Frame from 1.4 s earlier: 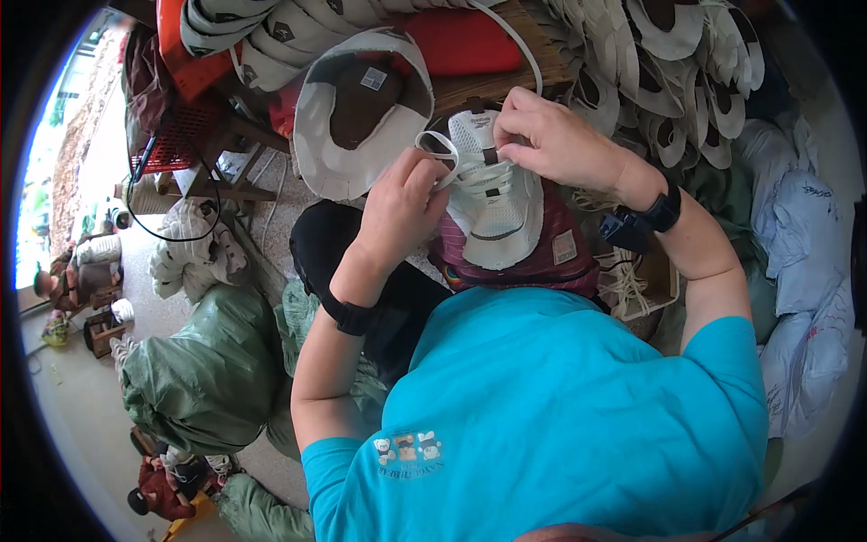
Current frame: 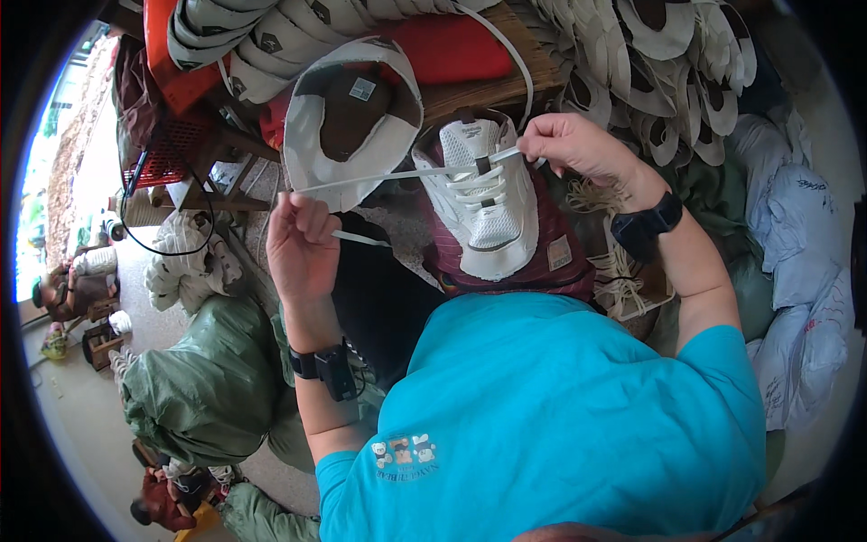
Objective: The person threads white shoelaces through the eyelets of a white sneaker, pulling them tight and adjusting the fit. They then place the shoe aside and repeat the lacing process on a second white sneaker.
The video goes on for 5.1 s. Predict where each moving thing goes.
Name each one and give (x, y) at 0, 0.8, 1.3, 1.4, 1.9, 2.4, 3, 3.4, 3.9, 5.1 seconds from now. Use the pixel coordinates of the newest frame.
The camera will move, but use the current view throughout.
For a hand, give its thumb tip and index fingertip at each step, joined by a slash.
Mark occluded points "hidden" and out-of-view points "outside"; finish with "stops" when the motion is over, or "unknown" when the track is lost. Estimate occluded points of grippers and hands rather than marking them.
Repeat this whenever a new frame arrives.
white shoelace: (474, 168) (474, 170) (473, 169) (474, 169) (471, 173) (472, 171) (473, 172) (474, 172) (475, 174) (498, 167)
left hand: (277, 198)/(296, 214) (202, 236)/(214, 229) (193, 248)/(209, 238) (191, 249)/(207, 239) (184, 267)/(195, 244) (237, 219)/(229, 196) (428, 184)/(432, 190) (430, 185)/(432, 196) (433, 182)/(431, 158) (495, 145)/(495, 137)
right hand: (521, 144)/(531, 159) (599, 198)/(585, 218) (533, 140)/(524, 121) (537, 158)/(546, 147) (567, 131)/(568, 153) (679, 127)/(667, 118) (648, 140)/(638, 128) (546, 143)/(528, 132) (532, 149)/(521, 134) (522, 161)/(518, 139)

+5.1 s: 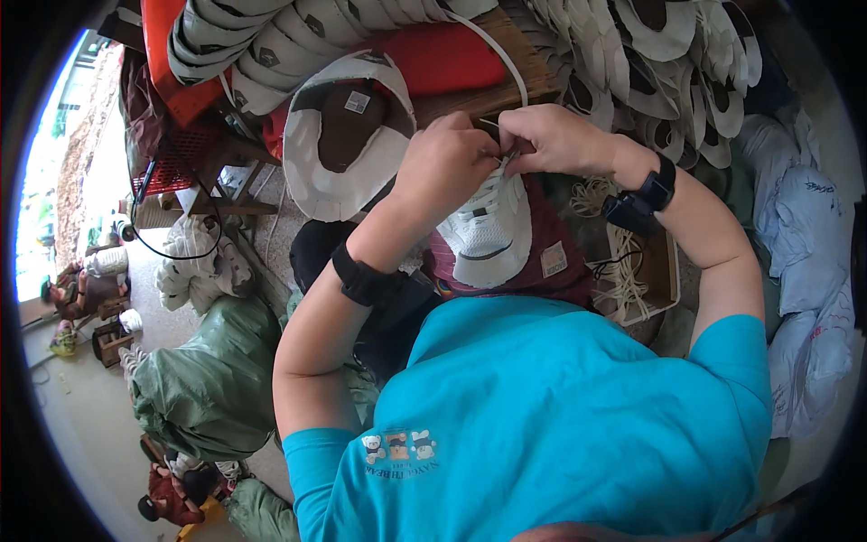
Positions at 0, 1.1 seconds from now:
white shoelace: (492, 176) (444, 174)
left hand: (488, 154)/(489, 146) (368, 107)/(377, 103)
right hand: (516, 170)/(513, 147) (412, 141)/(403, 153)

